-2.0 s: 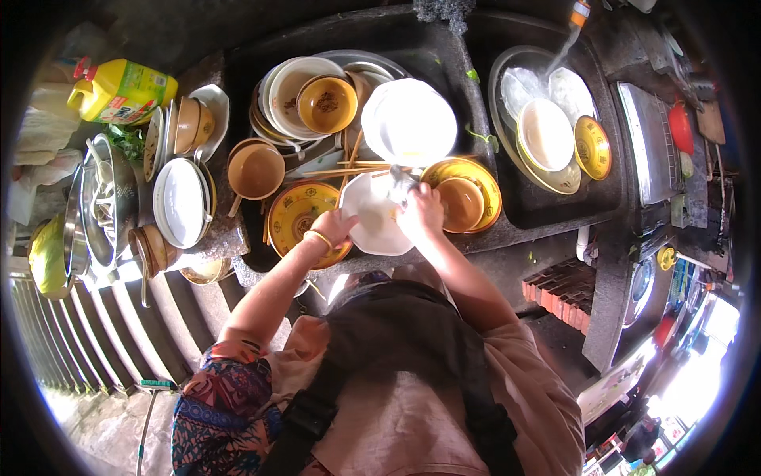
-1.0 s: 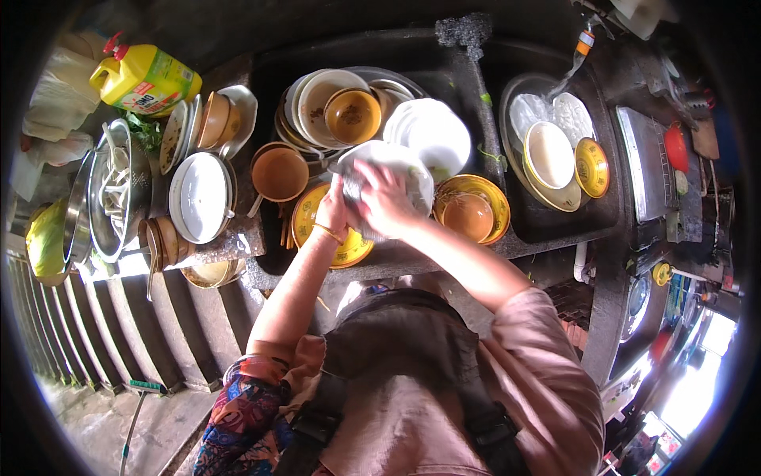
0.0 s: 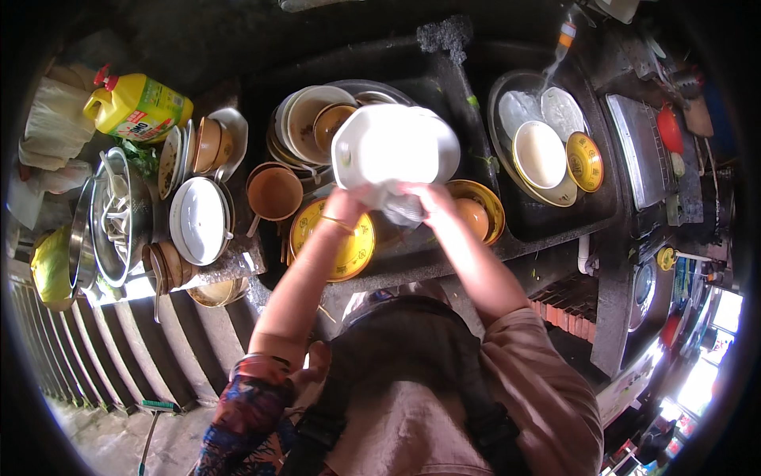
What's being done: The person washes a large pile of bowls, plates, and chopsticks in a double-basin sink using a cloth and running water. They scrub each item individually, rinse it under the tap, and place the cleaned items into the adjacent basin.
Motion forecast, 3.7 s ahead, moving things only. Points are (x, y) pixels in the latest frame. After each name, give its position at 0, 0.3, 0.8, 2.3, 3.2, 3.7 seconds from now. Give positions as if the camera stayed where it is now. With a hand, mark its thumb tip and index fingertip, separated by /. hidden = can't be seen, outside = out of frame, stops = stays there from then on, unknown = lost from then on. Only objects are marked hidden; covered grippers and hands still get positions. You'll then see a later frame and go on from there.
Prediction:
white octagonal bowl: (385, 150) (375, 146) (380, 154) (369, 161) (400, 141) (511, 105)
grey dishcloth: (397, 203) (378, 212) (342, 155) (435, 165) (407, 143) (487, 191)
left hand: (366, 182)/(370, 173) (349, 164)/(346, 161) (328, 158)/(347, 154) (335, 168)/(351, 157) (369, 138)/(387, 137) (506, 108)/(494, 108)
right hand: (401, 186)/(397, 182) (381, 180)/(388, 174) (347, 175)/(355, 158) (424, 153)/(425, 160) (392, 176)/(398, 165) (484, 195)/(486, 185)

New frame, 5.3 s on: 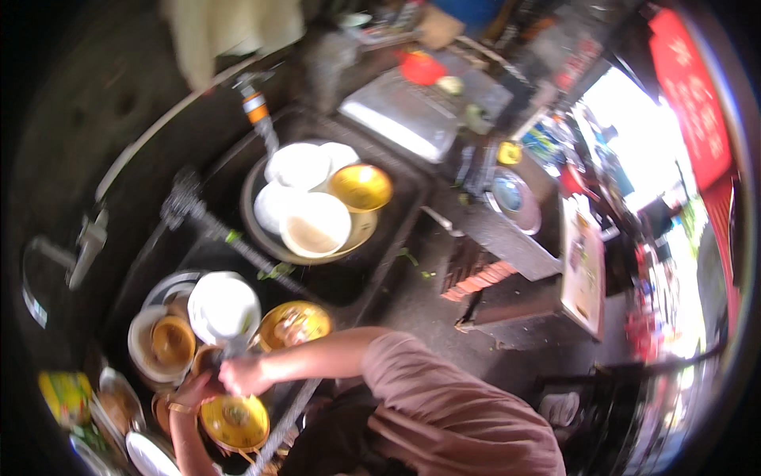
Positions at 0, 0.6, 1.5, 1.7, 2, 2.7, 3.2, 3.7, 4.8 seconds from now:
grey dishcloth: (237, 350) (237, 337) (217, 376) (227, 358) (220, 345) (273, 328) (355, 298) (331, 297) (246, 316)
small brown bowl: (212, 365) (220, 367) (224, 365) (215, 361) (213, 364) (242, 245) (298, 171) stops
yellow patterned bowl: (295, 328) (295, 328) (295, 328) (295, 328) (295, 328) (295, 328) (298, 327) (232, 331) outside
left hand: (208, 377)/(213, 373) (217, 345)/(230, 343) (199, 350)/(213, 350) (189, 351)/(214, 344) (191, 351)/(201, 350) (224, 232)/(225, 234) (289, 309)/(292, 302) (210, 337)/(217, 327) outside
right hand: (243, 389)/(242, 384) (239, 378)/(234, 368) (232, 396)/(232, 386) (215, 347)/(209, 344) (214, 348)/(213, 342) (266, 324)/(262, 315) (357, 286)/(353, 279) (324, 280)/(322, 273) (235, 297)/(234, 293)

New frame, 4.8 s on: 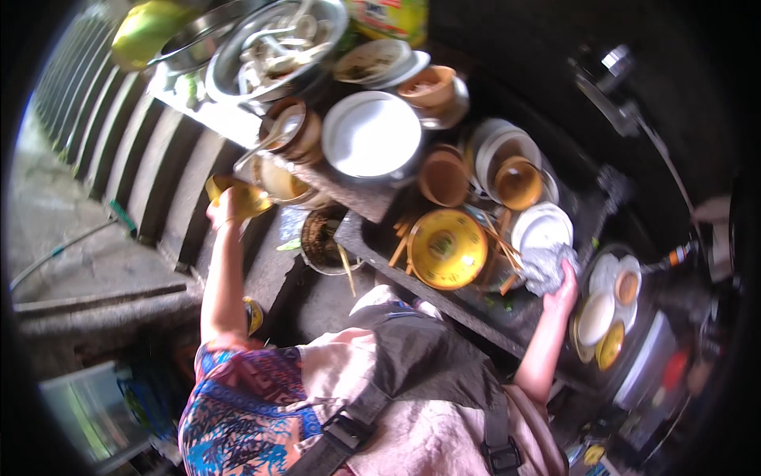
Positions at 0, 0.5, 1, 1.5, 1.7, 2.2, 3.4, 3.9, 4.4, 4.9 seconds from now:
grey dishcloth: (546, 268) (555, 267) (503, 235) (521, 248) (533, 246) (526, 241) (586, 331) (575, 319) (573, 319) (549, 235)
yellow patterned bowl: (239, 198) (421, 231) (513, 231) (517, 215) (532, 225) (535, 212) (610, 247) (619, 265) stops
bunch of brown wooden chopsticks: (504, 248) (504, 248) (504, 248) (504, 248) (504, 248) (504, 248) (504, 248) (504, 248) (509, 253) (488, 236)
pair of pale bamboo chopsticks: hidden hidden hidden hidden hidden hidden hidden hidden (517, 257) (524, 239)
left hand: (233, 188)/(226, 193) (391, 219)/(393, 211) (517, 201)/(518, 205) (492, 230)/(497, 221) (509, 240)/(504, 242) (515, 210)/(500, 215) (605, 250)/(595, 257) (527, 265)/(527, 245) (489, 245)/(492, 235) (437, 253)/(434, 259)
right hand: (568, 262)/(563, 254) (573, 266)/(569, 255) (502, 254)/(505, 238) (525, 245)/(524, 236) (537, 248)/(536, 243) (529, 241)/(530, 241) (589, 325)/(590, 321) (568, 322)/(572, 313) (569, 318)/(579, 309) (509, 247)/(508, 246)

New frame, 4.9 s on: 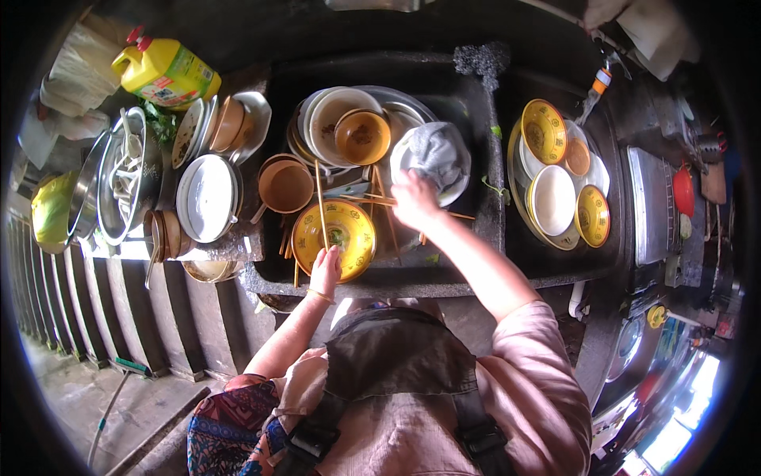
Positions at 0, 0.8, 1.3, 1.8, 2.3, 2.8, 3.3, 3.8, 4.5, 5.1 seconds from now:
bunch of brown wooden chopsticks: (371, 201) (350, 150) (325, 161) (309, 164) (295, 152) (186, 280) (174, 362) (181, 334) (161, 266) (219, 250)
pair of pale bamboo chopsticks: (399, 184) (371, 147) (388, 143) (372, 216) (402, 177) (320, 224) (228, 305) hidden hidden hidden
left hand: (334, 248)/(334, 255) (368, 170)/(372, 172) (353, 187)/(362, 187) (340, 179)/(361, 183) (332, 171)/(347, 175) (225, 261)/(237, 251) (202, 364)/(209, 352) (222, 337)/(232, 334) (222, 271)/(226, 265) (272, 254)/(267, 243)
right hand: (402, 197)/(402, 195) (368, 156)/(361, 159) (376, 143)/(373, 142) (375, 208)/(355, 202) (397, 164)/(386, 159) (311, 236)/(313, 242) (232, 304)/(225, 277) (209, 301)/(205, 303) (227, 273)/(229, 271) (276, 235)/(273, 229)

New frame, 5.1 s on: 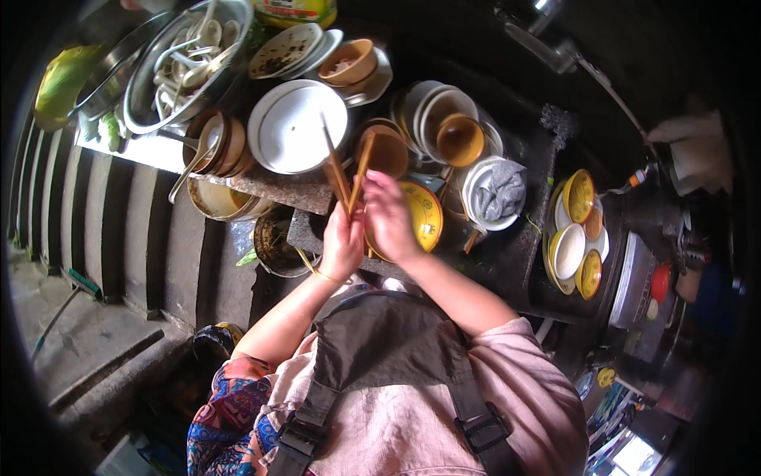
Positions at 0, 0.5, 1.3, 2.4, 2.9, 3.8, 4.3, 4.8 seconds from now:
bunch of brown wooden chopsticks: (346, 190) (415, 200) (414, 155) (457, 145) (437, 208) (413, 193) (406, 197) (448, 198)
left hand: (358, 215)/(356, 202) (420, 223)/(423, 223) (411, 193)/(409, 198) (465, 190)/(460, 184) (431, 227)/(428, 215) (410, 164)/(431, 158) (392, 153)/(414, 153) (445, 177)/(449, 184)
right hand: (375, 198)/(368, 190) (467, 243)/(466, 253) (448, 184)/(459, 173) (442, 218)/(451, 200) (453, 190)/(444, 175) (424, 186)/(424, 161) (432, 162)/(412, 153) (433, 202)/(432, 191)

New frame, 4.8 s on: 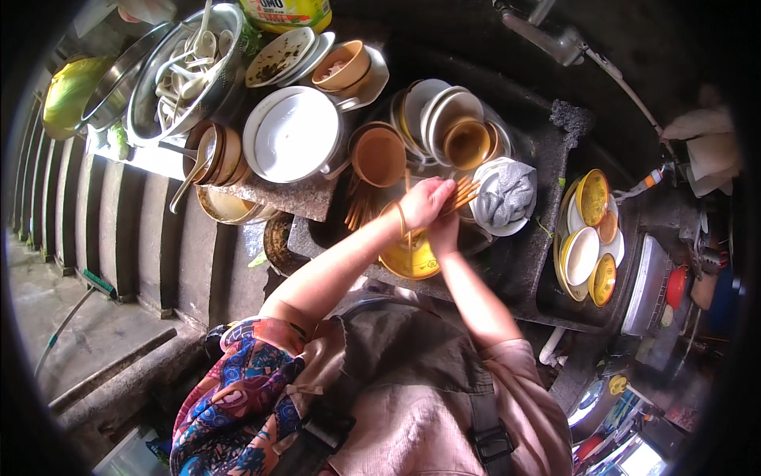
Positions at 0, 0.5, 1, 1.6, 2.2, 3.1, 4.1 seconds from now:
bunch of brown wooden chopsticks: (449, 201) (441, 205) (535, 176) (470, 170) (407, 210) (409, 186) (427, 211)
left hand: (444, 180)/(450, 188) (383, 232)/(374, 244) (380, 169)/(390, 175) (430, 226)/(421, 169) (390, 250)/(390, 246) (396, 228)/(394, 224) (401, 174)/(426, 160)
right hand: (434, 206)/(433, 194) (426, 204)/(424, 200) (510, 173)/(509, 162) (445, 170)/(443, 160) outside outside (416, 194)/(433, 161)

